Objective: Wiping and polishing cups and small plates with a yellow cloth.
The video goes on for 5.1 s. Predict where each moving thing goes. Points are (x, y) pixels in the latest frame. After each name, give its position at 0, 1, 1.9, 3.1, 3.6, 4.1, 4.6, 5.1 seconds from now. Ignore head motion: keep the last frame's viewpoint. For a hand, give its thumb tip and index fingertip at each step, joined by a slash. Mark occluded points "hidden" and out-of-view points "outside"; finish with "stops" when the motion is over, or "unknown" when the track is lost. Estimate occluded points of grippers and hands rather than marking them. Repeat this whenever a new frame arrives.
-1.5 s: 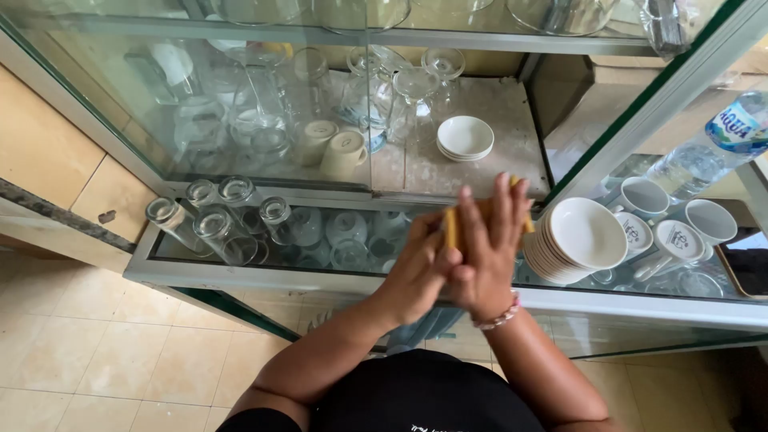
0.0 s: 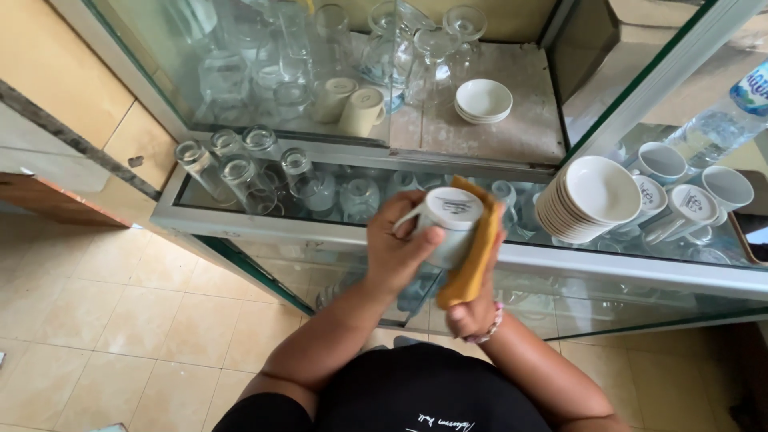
yellow cloth: (475, 246) (462, 218) (470, 238) (481, 260) (471, 257) (454, 226) (456, 240) (480, 214)
white mug with logo on base: (449, 224) (447, 245) (419, 224) (424, 234) (426, 242) (428, 241) (431, 243) (422, 214)
left hand: (432, 233)/(429, 200) (437, 268)/(407, 247) (445, 249)/(418, 191) (418, 218)/(430, 197) (421, 222)/(432, 210) (453, 258)/(439, 213) (466, 260)/(435, 210) (442, 226)/(425, 191)
right hand: (452, 314)/(502, 227) (456, 274)/(462, 237) (459, 243)/(459, 217) (470, 238)/(461, 231) (458, 237)/(462, 225) (454, 248)/(444, 215) (468, 263)/(448, 232) (445, 268)/(461, 212)

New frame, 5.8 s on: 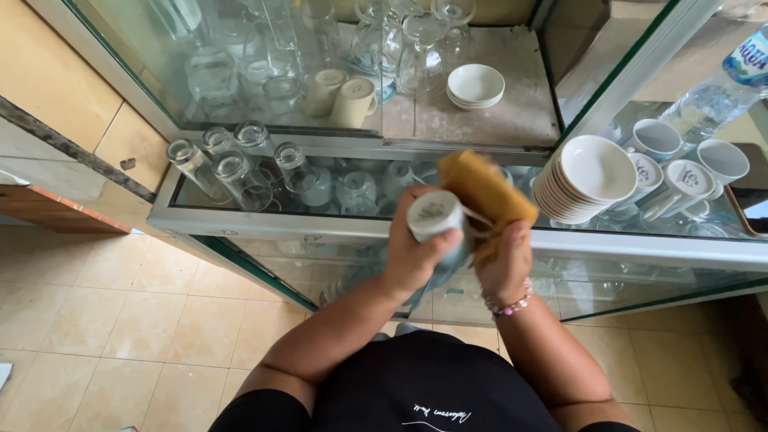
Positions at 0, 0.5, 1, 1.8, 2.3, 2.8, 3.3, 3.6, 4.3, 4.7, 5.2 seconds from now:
yellow cloth: (486, 198) (464, 234) (466, 208) (458, 246) (474, 250) (470, 262) (500, 243) (508, 207) (450, 205) (469, 211) (501, 208)
white mug with logo on base: (437, 223) (421, 206) (418, 196) (434, 204) (442, 221) (445, 226) (459, 233) (437, 192) (445, 164) (445, 186) (460, 234)
left hand: (457, 236)/(443, 196) (405, 201)/(419, 169) (397, 179)/(443, 183) (420, 239)/(420, 153) (452, 254)/(454, 201) (439, 233)/(447, 191) (438, 249)/(445, 204) (440, 229)/(441, 186) (403, 186)/(429, 170) (439, 203)/(439, 184) (464, 252)/(459, 212)
right hand: (525, 227)/(493, 176) (476, 254)/(465, 197) (425, 249)/(433, 212) (440, 253)/(447, 244) (468, 236)/(459, 244) (459, 256)/(455, 242) (501, 231)/(476, 211) (509, 202)/(510, 190) (422, 253)/(430, 209) (443, 254)/(454, 213) (493, 262)/(503, 179)

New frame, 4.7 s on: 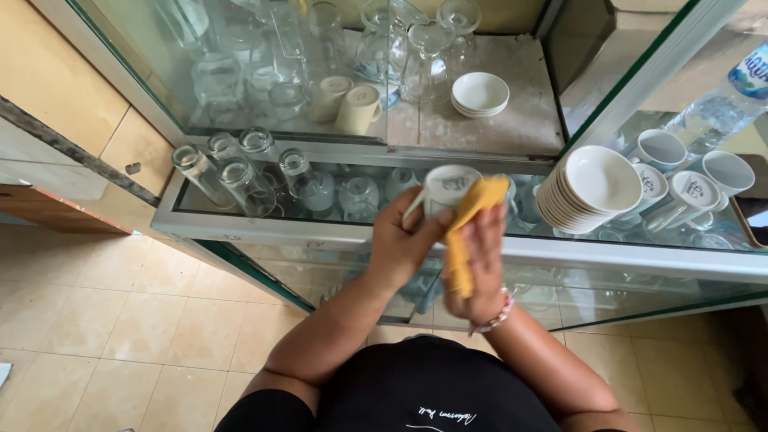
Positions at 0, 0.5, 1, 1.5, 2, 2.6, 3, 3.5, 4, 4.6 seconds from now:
yellow cloth: (473, 222) (506, 220) (469, 258) (495, 220) (508, 238) (488, 227) (500, 238) (507, 247) (494, 249) (483, 252)
white mug with logo on base: (449, 196) (463, 244) (432, 218) (458, 240) (472, 259) (453, 229) (453, 245) (477, 272) (461, 258) (442, 242)
left hand: (442, 213)/(443, 193) (468, 263)/(463, 223) (444, 247)/(430, 213) (460, 257)/(435, 222) (473, 300)/(459, 245) (477, 265)/(454, 213) (483, 278)/(469, 233) (493, 289)/(478, 248) (483, 274)/(477, 232) (472, 273)/(457, 241)
right hand: (446, 264)/(457, 224) (497, 274)/(507, 191) (461, 309)/(488, 220) (494, 288)/(502, 198) (517, 279)/(505, 211) (474, 253)/(477, 220) (487, 275)/(480, 221) (494, 270)/(485, 216) (473, 291)/(463, 233) (474, 296)/(464, 237)

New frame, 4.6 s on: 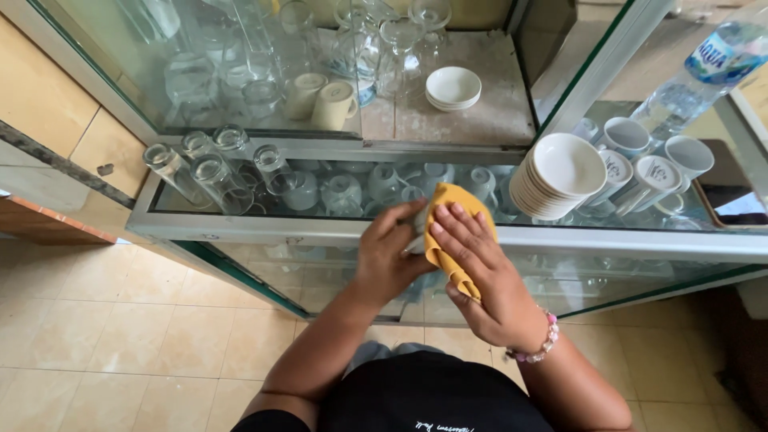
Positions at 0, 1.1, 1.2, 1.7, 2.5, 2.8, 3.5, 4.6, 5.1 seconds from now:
yellow cloth: (456, 236) (497, 216) (492, 205) (428, 205) (415, 187) (442, 194) (468, 105) (465, 82) (730, 128)
white mug with logo on base: (419, 230) (464, 229) (456, 214) (403, 176) (402, 189) (414, 179) (396, 80) (393, 101) (393, 101)
left hand: (449, 260)/(432, 229) (481, 252)/(459, 222) (482, 249)/(461, 217) (393, 186)/(388, 174) (372, 199)/(368, 193) (384, 180)/(391, 131) (417, 94)/(389, 48) (423, 92)/(419, 81) (598, 163)/(614, 148)
right hand: (449, 280)/(436, 223) (492, 235)/(477, 196) (487, 235)/(474, 191) (409, 240)/(411, 200) (387, 228)/(389, 167) (413, 211)/(416, 171) (450, 101)/(469, 80) (464, 101)/(473, 61) (728, 131)/outside

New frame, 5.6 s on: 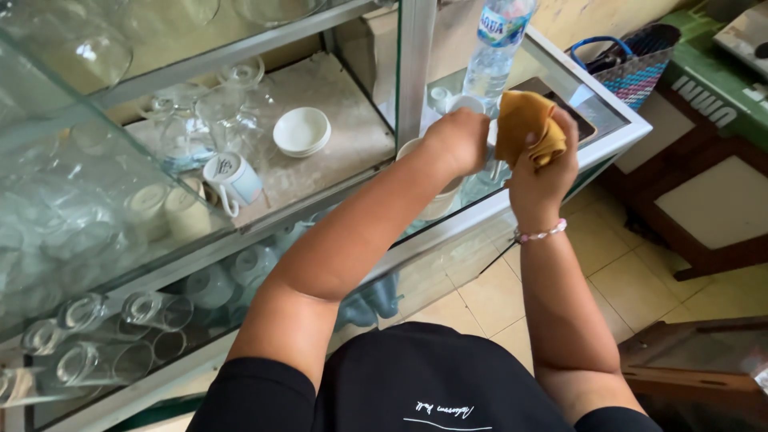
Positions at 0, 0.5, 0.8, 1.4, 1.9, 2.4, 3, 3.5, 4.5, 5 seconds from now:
yellow cloth: (528, 130) (522, 137) (514, 141) (403, 155) (317, 211) (284, 269) (300, 276) (304, 260) (250, 275) (251, 266)
small white plate: (422, 162) (422, 162) (445, 179) (354, 177) (265, 258) (278, 251) (298, 263) (308, 262) (280, 280) (284, 276)
left hand: (477, 145)/(482, 137) (477, 169)/(467, 136) (430, 212)/(448, 160) (354, 222)/(352, 131) (262, 290)/(234, 229) (238, 260)/(268, 229) (253, 253)/(300, 230) (267, 253)/(301, 229) (234, 275)/(260, 251) (237, 262)/(276, 239)
right hand: (532, 136)/(548, 110) (528, 139)/(542, 121) (517, 143)/(532, 124) (379, 171)/(402, 125) (319, 217)/(325, 177) (295, 310)/(244, 285) (322, 307)/(275, 285) (325, 274)/(316, 253) (246, 296)/(249, 272) (271, 286)/(257, 260)

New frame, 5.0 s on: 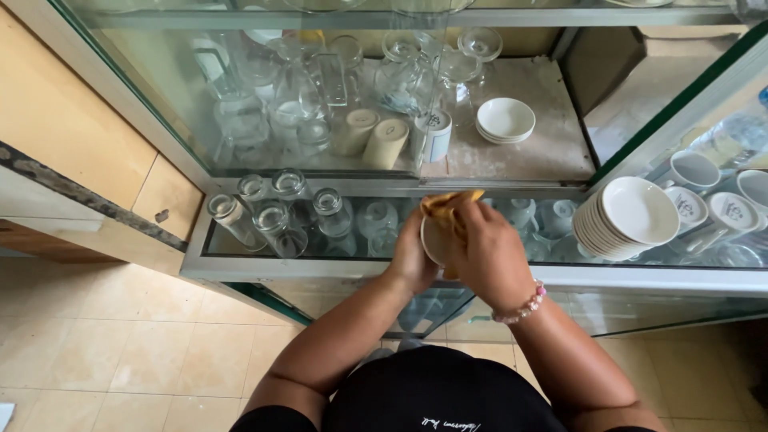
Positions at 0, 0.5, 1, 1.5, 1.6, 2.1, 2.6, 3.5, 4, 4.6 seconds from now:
yellow cloth: (448, 210) (438, 249) (448, 257) (452, 215) (450, 234) (449, 215) (452, 229) (444, 257) (442, 262) (440, 263)
left hand: (420, 201)/(458, 201) (417, 204)/(444, 200) (428, 207)/(452, 198) (420, 202)/(447, 195) (420, 204)/(447, 197) (423, 207)/(446, 204) (421, 201)/(449, 198) (418, 205)/(442, 198) (412, 201)/(439, 191) (408, 202)/(436, 191)
right hand: (454, 236)/(456, 208) (430, 246)/(436, 233) (437, 261)/(433, 241) (445, 235)/(448, 212) (453, 251)/(451, 229) (453, 238)/(448, 221) (460, 246)/(462, 225) (432, 242)/(438, 234) (422, 249)/(423, 232) (419, 244)/(425, 232)

